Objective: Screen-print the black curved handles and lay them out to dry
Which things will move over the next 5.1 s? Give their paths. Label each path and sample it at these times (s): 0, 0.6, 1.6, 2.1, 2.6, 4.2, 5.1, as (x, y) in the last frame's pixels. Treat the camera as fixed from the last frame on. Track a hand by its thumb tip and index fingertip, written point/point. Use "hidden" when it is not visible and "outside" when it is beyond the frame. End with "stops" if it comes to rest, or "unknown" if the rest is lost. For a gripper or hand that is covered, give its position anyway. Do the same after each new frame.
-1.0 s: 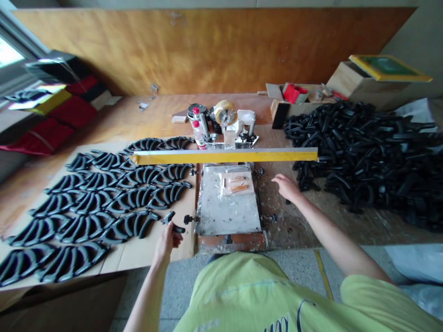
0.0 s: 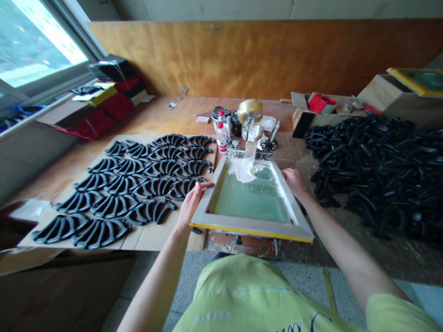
screen printing frame with green mesh: (249, 196) (245, 200) (256, 168) (252, 151) (252, 151) (246, 201) (261, 149)
small wooden squeegee: (251, 149) (243, 184) (253, 141) (253, 141) (253, 141) (246, 183) (249, 137)
black curved handle: hidden hidden (250, 185) (223, 208) (185, 225) stops
black curved handle: hidden hidden hidden (313, 203) (287, 185) hidden (250, 185)
left hand: (202, 184)/(212, 184) (217, 205)/(215, 198) (200, 157)/(211, 156) (218, 206)/(226, 214) (191, 223)/(189, 239) (216, 205)/(215, 199) (197, 153)/(212, 152)
right hand: (280, 169)/(275, 166) (250, 185)/(248, 187) (276, 161)/(275, 160) (247, 205)/(244, 202) (285, 190)/(288, 189) (250, 185)/(248, 187) (263, 181)/(263, 177)

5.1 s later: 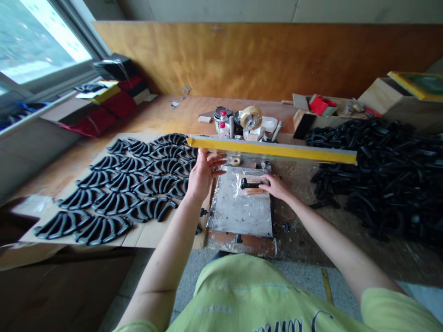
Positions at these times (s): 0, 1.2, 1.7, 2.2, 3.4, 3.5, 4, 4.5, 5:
screen printing frame with green mesh: (263, 149) (261, 151) (253, 190) (248, 200) (260, 156) (261, 156) (261, 154) (261, 154) (261, 150)
small wooden squeegee: (252, 136) (252, 136) (252, 136) (246, 175) (251, 140) stops
black curved handle: (252, 184) (183, 226) stops
black curved handle: hidden (257, 185) hidden hidden (252, 184) (253, 184) (177, 224) (176, 231) (175, 232)
black curved handle: hidden hidden hidden hidden hidden hidden hidden (294, 179) (248, 185)
left hand: (201, 151)/(216, 151) (193, 191)/(194, 199) (203, 175)/(215, 177) (218, 203)/(215, 197) (205, 152)/(216, 154) (205, 154)/(216, 155) (183, 220)/(194, 223) (183, 229)/(181, 244) (204, 150)/(212, 155)
right hand: (264, 181)/(264, 177) (263, 188)/(258, 185) unknown

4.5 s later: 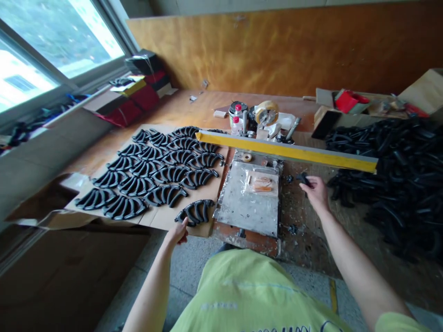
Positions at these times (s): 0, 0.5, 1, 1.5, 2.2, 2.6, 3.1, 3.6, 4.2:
screen printing frame with green mesh: (273, 150) (272, 147) (260, 191) (255, 198) (254, 198) (262, 173) (273, 153) stops
small wooden squeegee: (262, 135) (262, 135) (262, 135) (254, 167) (253, 171) (263, 138) stops
black curved handle: (306, 181) (256, 182) hidden hidden hidden hidden (240, 189) (240, 200) (174, 223)
left hand: (191, 217)/(188, 230) (213, 142)/(221, 148) (214, 170)/(226, 174) (226, 195)/(225, 187) (226, 194)/(224, 187) (210, 156)/(223, 157) (242, 191)/(247, 196) (244, 202)/(243, 209) (186, 222)/(187, 226)
right hand: (300, 184)/(306, 178) (260, 187)/(252, 183) (294, 172)/(289, 169) (258, 171)/(256, 172) (256, 174)/(252, 169) (294, 155)/(292, 153) (248, 196)/(248, 194) (247, 218)/(243, 209) (313, 180)/(308, 178)

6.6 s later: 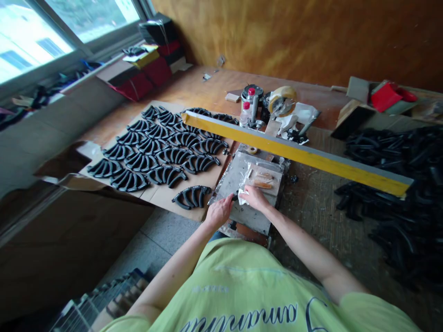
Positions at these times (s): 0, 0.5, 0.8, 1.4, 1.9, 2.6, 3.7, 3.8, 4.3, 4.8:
screen printing frame with green mesh: (277, 149) (277, 149) (277, 149) (277, 149) (277, 149) (277, 149) (260, 180) (251, 190) stops
small wooden squeegee: (273, 129) (273, 129) (273, 129) (273, 129) (273, 129) (273, 129) (273, 129) (273, 129) (259, 164) (253, 178)
white wiping tissue: (243, 196) (264, 207) (258, 204) (247, 198) (313, 174) hidden hidden (305, 151) (301, 150) (301, 150)
left hand: (232, 203)/(232, 196) (232, 203)/(233, 195) (231, 203)/(232, 196) (233, 203)/(233, 196) (239, 204)/(239, 202) (273, 211)/(274, 209) (211, 148)/(223, 155) (216, 168)/(223, 168) (223, 184)/(224, 178) (223, 184)/(224, 178)
right hand: (241, 195)/(244, 196) (261, 207)/(266, 208) unknown

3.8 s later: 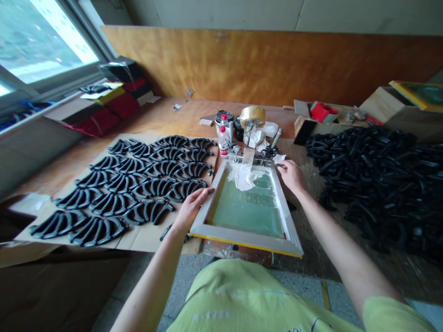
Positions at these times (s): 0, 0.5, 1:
small wooden squeegee: (248, 157) (245, 178) (243, 191)
left hand: (209, 190)/(213, 188) (216, 204)/(214, 198) (216, 204)/(214, 198)
right hand: (276, 168)/(274, 162) (250, 181)/(247, 182) (249, 192)/(245, 194)

